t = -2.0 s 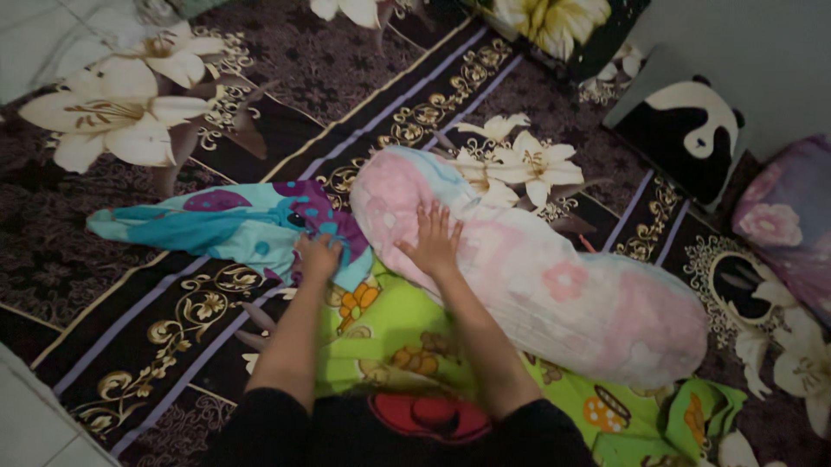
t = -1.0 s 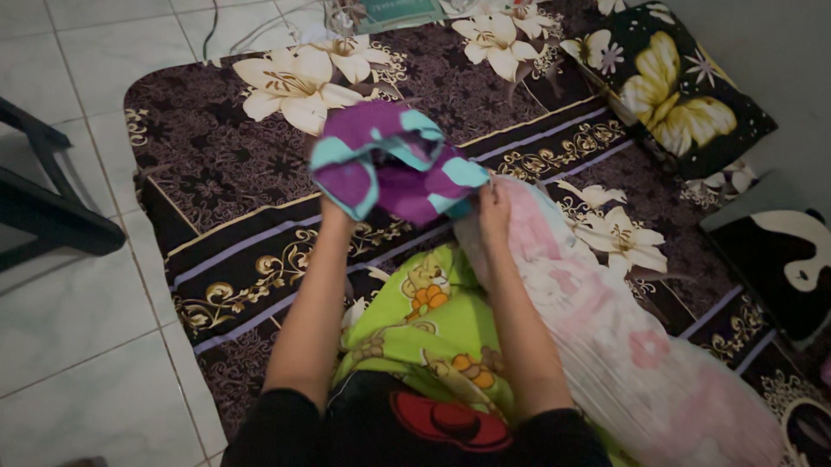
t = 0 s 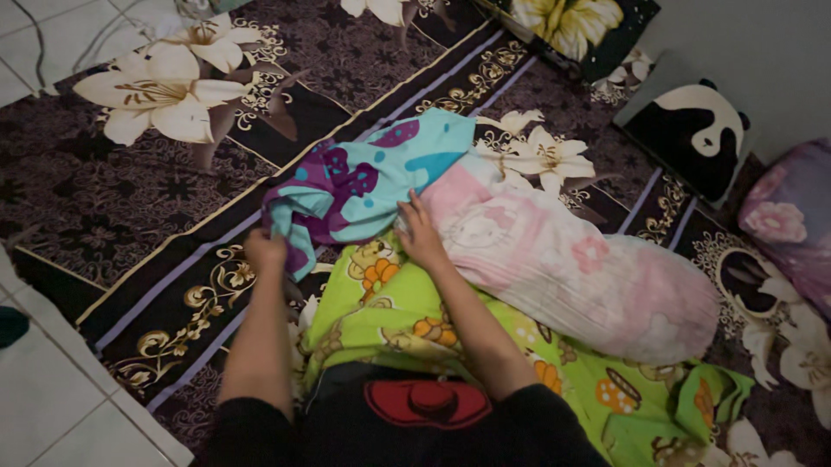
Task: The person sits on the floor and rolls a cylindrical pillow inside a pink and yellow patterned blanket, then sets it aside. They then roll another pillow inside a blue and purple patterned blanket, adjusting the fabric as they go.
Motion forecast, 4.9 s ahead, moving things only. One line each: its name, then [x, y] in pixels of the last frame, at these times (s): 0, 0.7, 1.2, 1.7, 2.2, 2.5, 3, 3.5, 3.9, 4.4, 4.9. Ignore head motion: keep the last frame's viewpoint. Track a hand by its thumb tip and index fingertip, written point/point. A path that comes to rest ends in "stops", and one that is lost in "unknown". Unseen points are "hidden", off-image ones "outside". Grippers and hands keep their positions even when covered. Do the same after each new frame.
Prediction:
blue and purple patterned pillowcase: [364, 179] [377, 165] [382, 159] [391, 160] [399, 162] [398, 172] [375, 165] [257, 67] [292, 145] stops
rolled pink and white blanket: [565, 266] [565, 266] [565, 266] [565, 266] [565, 266] [565, 266] [565, 266] [565, 266] [565, 266] [565, 266] [550, 252]
left hand: [279, 232]/[267, 232] [328, 171]/[305, 159] [368, 156]/[358, 151] [369, 154]/[371, 147] [382, 175]/[377, 175] [321, 183]/[327, 168] [273, 142]/[301, 147] [69, 12]/[57, 3] [245, 234]/[235, 207] [329, 239]/[290, 200] [344, 179]/[335, 181]
right hand: [397, 232]/[401, 202] [404, 231]/[405, 214] [411, 270]/[420, 253] [429, 253]/[445, 235] [387, 192]/[390, 165] [470, 149]/[472, 133] [440, 164]/[428, 160] outside [410, 173]/[409, 163] [396, 183]/[400, 179] [414, 208]/[434, 166]

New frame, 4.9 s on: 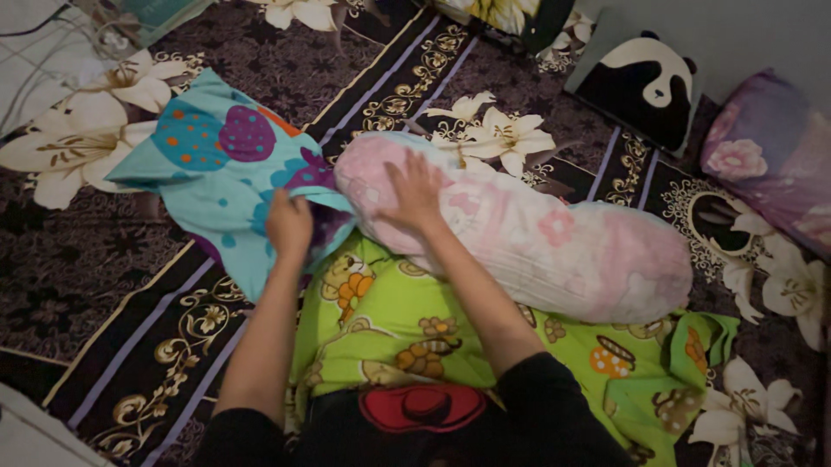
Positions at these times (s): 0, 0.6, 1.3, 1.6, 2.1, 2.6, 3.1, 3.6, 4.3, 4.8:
blue and purple patterned pillowcase: [234, 169] [229, 153] [227, 152] [228, 158] [231, 153] [223, 162] [251, 165] stops
rolled pink and white blanket: [517, 237] [511, 224] [501, 258] [515, 262] [501, 260] [497, 270] [503, 262] [502, 257] stops
left hand: [300, 197]/[291, 200] [297, 172]/[280, 182] [299, 215]/[291, 215] [297, 212]/[297, 218] [302, 192]/[287, 198] [346, 141]/[324, 150] [355, 200]/[346, 178] [336, 212]/[326, 198] [315, 217]/[303, 212] [348, 233]/[316, 220]
right hand: [377, 214]/[389, 168] [488, 183]/[503, 168] [419, 265]/[417, 229] [366, 269]/[342, 182] [356, 262]/[351, 230] [369, 299]/[363, 267] [368, 228]/[367, 201] [367, 223]/[367, 205] [384, 191]/[393, 181] [379, 201]/[387, 188]

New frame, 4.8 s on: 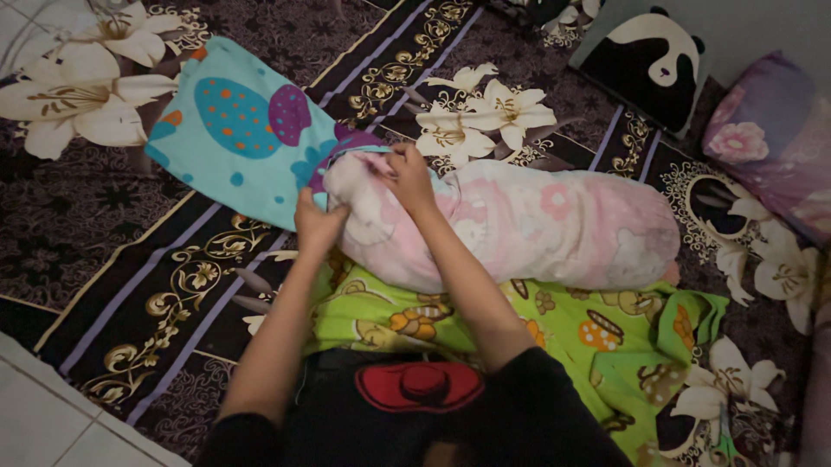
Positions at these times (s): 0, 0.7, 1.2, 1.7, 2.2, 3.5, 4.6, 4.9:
blue and purple patterned pillowcase: [249, 132] [248, 136] [270, 143] [275, 144] [285, 145] [265, 145] [248, 144] [234, 137]
rolled pink and white blanket: [500, 227] [502, 228] [508, 223] [510, 222] [511, 223] [498, 278] [484, 256] [476, 261]
left hand: [346, 204]/[314, 190] [330, 205]/[317, 198] [368, 223]/[356, 210] [373, 240]/[348, 228] [383, 226]/[357, 234] [360, 236]/[347, 214] [351, 234]/[339, 216] [334, 187]/[319, 185]
right hand: [378, 173]/[386, 160] [359, 208]/[364, 173] [395, 166]/[396, 159] [400, 183]/[388, 162] [422, 175]/[421, 166] [540, 282]/[550, 287] [498, 198]/[512, 201] [529, 227]/[537, 221]

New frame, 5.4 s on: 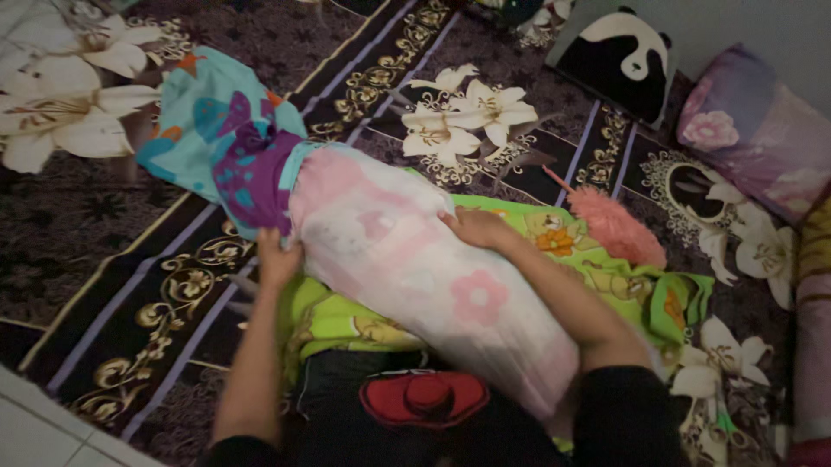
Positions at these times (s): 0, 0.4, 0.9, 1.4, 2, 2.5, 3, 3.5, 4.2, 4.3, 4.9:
blue and purple patterned pillowcase: [223, 140] [229, 137] [230, 125] [231, 128] [262, 130] [266, 126] [265, 134] [268, 133] [276, 145] [279, 143] [270, 138]
rolled pink and white blanket: [441, 272] [436, 259] [424, 249] [421, 254] [456, 270] [463, 271] [464, 278] [469, 288] [475, 287] [475, 288] [480, 280]
left hand: [298, 243]/[287, 223] [296, 250]/[278, 233] [301, 243]/[291, 229] [301, 237]/[287, 225] [310, 218]/[304, 212] [320, 212]/[301, 190] [335, 214]/[327, 215] [350, 221]/[338, 217] [325, 248]/[324, 224] [327, 250]/[320, 222] [339, 227]/[333, 217]
right hand: [440, 215]/[458, 215] [386, 139]/[400, 124] [329, 142]/[308, 135] [332, 148]/[326, 145] [399, 154]/[396, 149] [381, 175]/[386, 153] [395, 209]/[371, 158] [382, 173]/[383, 156] [399, 181]/[402, 165] [406, 188]/[404, 166] [384, 220]/[389, 161]

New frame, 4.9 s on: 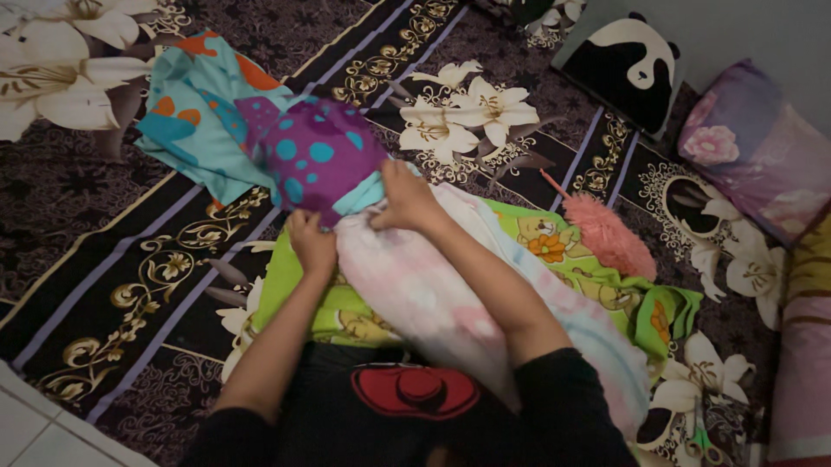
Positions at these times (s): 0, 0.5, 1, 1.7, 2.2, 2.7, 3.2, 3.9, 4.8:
blue and purple patterned pillowcase: [262, 132] [290, 131] [291, 134] [298, 127] [296, 123] [279, 126] stops
rolled pink and white blanket: [467, 292] [474, 294] [477, 296] [474, 292] [467, 280] [464, 289] [471, 277] [484, 276] [477, 286]
left hand: [328, 227]/[322, 216] [360, 218]/[347, 212] [372, 224]/[365, 210] [323, 190]/[314, 173] [345, 207]/[338, 177] [350, 203]/[344, 198] [358, 215]/[353, 210] [369, 239]/[364, 234] [340, 192]/[337, 192]
right hand: [374, 224]/[383, 165] [422, 161]/[430, 156] [426, 159]/[437, 156] [424, 174]/[435, 163] [443, 157]/[445, 151] [410, 180]/[423, 162] [364, 243]/[363, 196] [366, 202]/[359, 173] [428, 186]/[442, 182]

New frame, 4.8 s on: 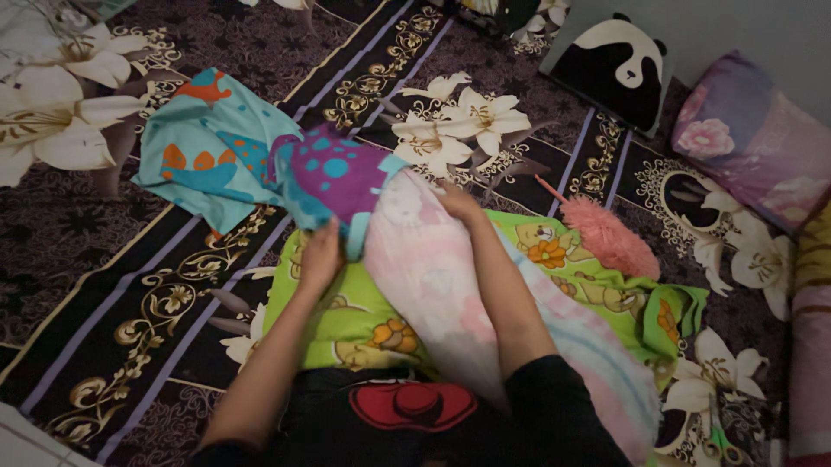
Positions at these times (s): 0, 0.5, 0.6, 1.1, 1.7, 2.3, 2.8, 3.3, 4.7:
blue and purple patterned pillowcase: [270, 158] [253, 138] [238, 144] [227, 161] [218, 157] [239, 170] [230, 166] [254, 154] [264, 155]
rolled pink and white blanket: [480, 298] [468, 277] [466, 284] [465, 297] [453, 295] [471, 303] [464, 301] [469, 291] [481, 302]
left hand: [338, 215]/[335, 214] [338, 221]/[345, 209] [323, 236]/[310, 228] [327, 201]/[295, 176] [282, 217]/[259, 203] [339, 226]/[345, 204] [321, 210]/[311, 200] [317, 232]/[295, 215] [330, 236]/[309, 220]
right hand: [424, 200]/[438, 195] [365, 204]/[375, 179] [355, 216]/[358, 190] [333, 274]/[330, 247] [323, 241]/[322, 187] [329, 252]/[324, 223] [340, 216]/[356, 201] [377, 194]/[383, 180] [371, 200]/[366, 190]

